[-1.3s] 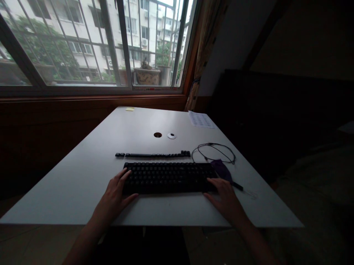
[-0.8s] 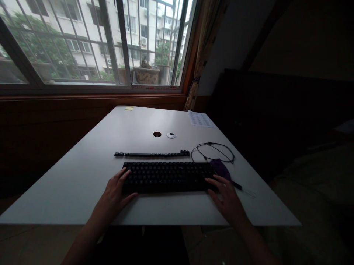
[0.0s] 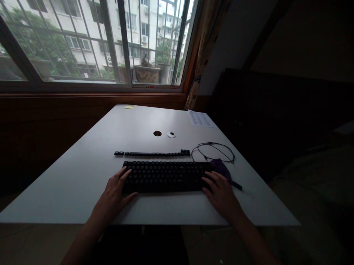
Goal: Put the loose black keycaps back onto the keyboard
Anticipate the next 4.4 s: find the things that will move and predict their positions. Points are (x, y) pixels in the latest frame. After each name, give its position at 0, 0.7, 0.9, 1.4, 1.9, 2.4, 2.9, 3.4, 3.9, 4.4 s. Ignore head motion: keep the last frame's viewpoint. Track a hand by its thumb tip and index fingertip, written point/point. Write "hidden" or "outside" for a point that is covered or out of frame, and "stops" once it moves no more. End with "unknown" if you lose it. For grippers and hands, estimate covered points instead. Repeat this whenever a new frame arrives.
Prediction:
right hand: (205, 188)/(202, 178) (205, 183)/(203, 176) (209, 184)/(206, 179) (211, 186)/(206, 179) (211, 185)/(207, 181) (212, 185)/(207, 180) (211, 179)/(206, 175) (188, 154)/(186, 151) (184, 153)/(182, 152) (185, 153)/(183, 151)

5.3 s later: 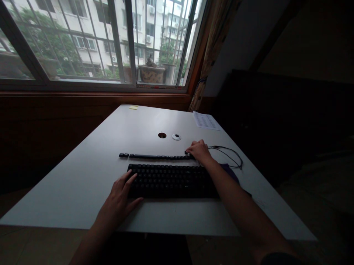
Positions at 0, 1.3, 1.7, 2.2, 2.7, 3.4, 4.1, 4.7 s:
small black keycap: (187, 152) (180, 166) (183, 173) (181, 178) (195, 178) (219, 186) stops
right hand: (187, 151)/(186, 151) (181, 169)/(179, 165) (183, 176)/(186, 173) (182, 181)/(183, 178) (196, 182)/(195, 177) (220, 188)/(219, 185) (223, 191)/(217, 185) (221, 191)/(216, 186)

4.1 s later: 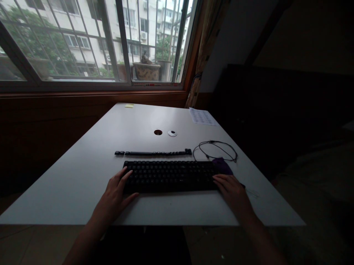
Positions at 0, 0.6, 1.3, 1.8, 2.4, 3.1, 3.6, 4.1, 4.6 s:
right hand: (217, 183)/(212, 178) (215, 184)/(211, 179) (216, 185)/(211, 180) (214, 185)/(211, 183) (222, 187)/(216, 180) (221, 187)/(217, 180) (221, 187)/(217, 180) (223, 185)/(218, 181) (197, 153)/(193, 151)

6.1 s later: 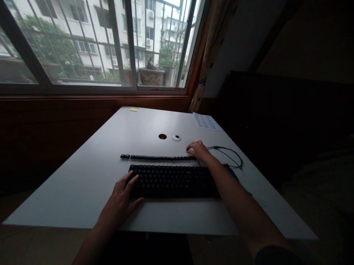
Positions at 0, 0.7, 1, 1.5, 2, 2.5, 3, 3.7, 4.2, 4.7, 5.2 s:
small black keycap: (189, 151) (161, 178) (157, 185) (159, 186) (164, 191) (170, 196) (223, 187) stops
left hand: (140, 195)/(139, 176) (147, 184)/(149, 183) (156, 186)/(157, 185) (157, 188)/(159, 187) (162, 192)/(161, 191) (166, 196)/(165, 195) (130, 189)/(129, 180) (130, 193)/(129, 177) (128, 201)/(133, 190) (128, 204)/(134, 193) (131, 204)/(136, 194)
right hand: (187, 151)/(187, 151) (162, 183)/(161, 175) (160, 191)/(156, 183) (165, 191)/(161, 187) (168, 196)/(165, 190) (175, 199)/(173, 195) (223, 189)/(223, 186) (223, 189)/(223, 186) (223, 189)/(223, 186) (225, 188)/(224, 185) (226, 189)/(223, 187)

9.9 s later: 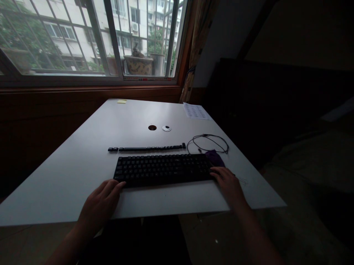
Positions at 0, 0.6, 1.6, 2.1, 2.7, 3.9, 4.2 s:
right hand: (213, 174)/(210, 172) (211, 174)/(208, 170) (216, 177)/(212, 169) stops

